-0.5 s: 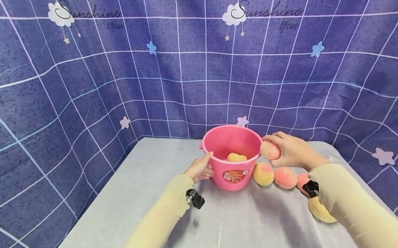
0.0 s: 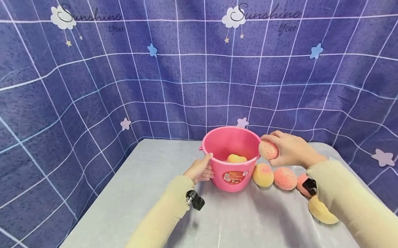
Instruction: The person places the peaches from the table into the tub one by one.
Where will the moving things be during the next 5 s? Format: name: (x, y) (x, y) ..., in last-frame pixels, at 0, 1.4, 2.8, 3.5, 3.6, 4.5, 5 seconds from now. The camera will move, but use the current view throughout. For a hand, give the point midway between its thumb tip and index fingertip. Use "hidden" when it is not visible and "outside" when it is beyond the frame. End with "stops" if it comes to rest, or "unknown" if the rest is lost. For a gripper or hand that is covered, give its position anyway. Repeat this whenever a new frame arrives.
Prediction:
pale pink speckled peach: (269, 149) (249, 144) (233, 144) (231, 146) (231, 146) (230, 152) (232, 158)
right hand: (262, 149) (242, 145) (226, 145) (225, 149) (225, 149) (225, 155) (224, 149)

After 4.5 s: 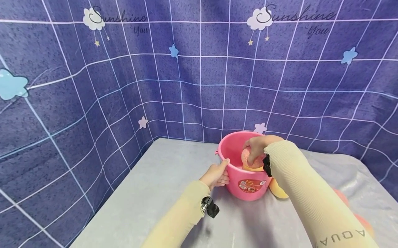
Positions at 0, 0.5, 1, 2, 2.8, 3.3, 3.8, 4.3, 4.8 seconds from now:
right hand: (243, 160) (243, 154) (247, 154) (282, 159) (284, 178) (280, 194) (277, 202) (290, 209) (308, 213)

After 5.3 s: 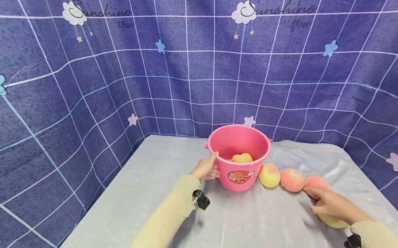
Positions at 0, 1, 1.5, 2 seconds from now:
right hand: (301, 199) (316, 211) (316, 214) (318, 214)

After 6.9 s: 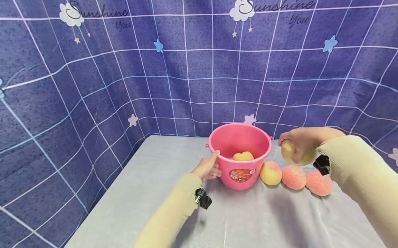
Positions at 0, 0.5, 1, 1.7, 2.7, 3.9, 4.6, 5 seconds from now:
yellow peach: (294, 147) (273, 139) (256, 135) (250, 142) (248, 143) (248, 145) stops

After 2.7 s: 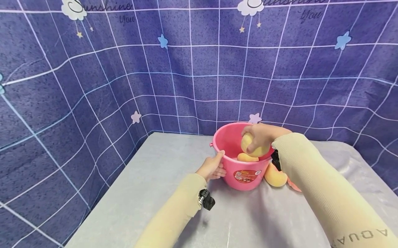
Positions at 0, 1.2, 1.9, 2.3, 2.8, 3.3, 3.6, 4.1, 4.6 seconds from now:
yellow peach: (254, 144) (254, 145) (254, 146) (252, 148) (252, 147) (249, 159) hidden hidden hidden
right hand: (242, 145) (241, 147) (240, 148) (239, 148) (239, 147) (248, 140) (275, 142) (312, 161) (316, 177)

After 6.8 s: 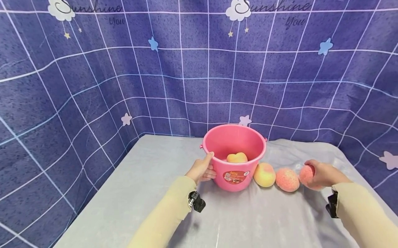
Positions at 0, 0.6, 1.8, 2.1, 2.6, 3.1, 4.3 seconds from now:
reddish pink speckled peach: (312, 177) (315, 177) (318, 176) (318, 177) (319, 177) (316, 168) (318, 160)
right hand: (302, 175) (305, 173) (308, 174) (309, 175) (309, 174) (307, 166) (309, 157)

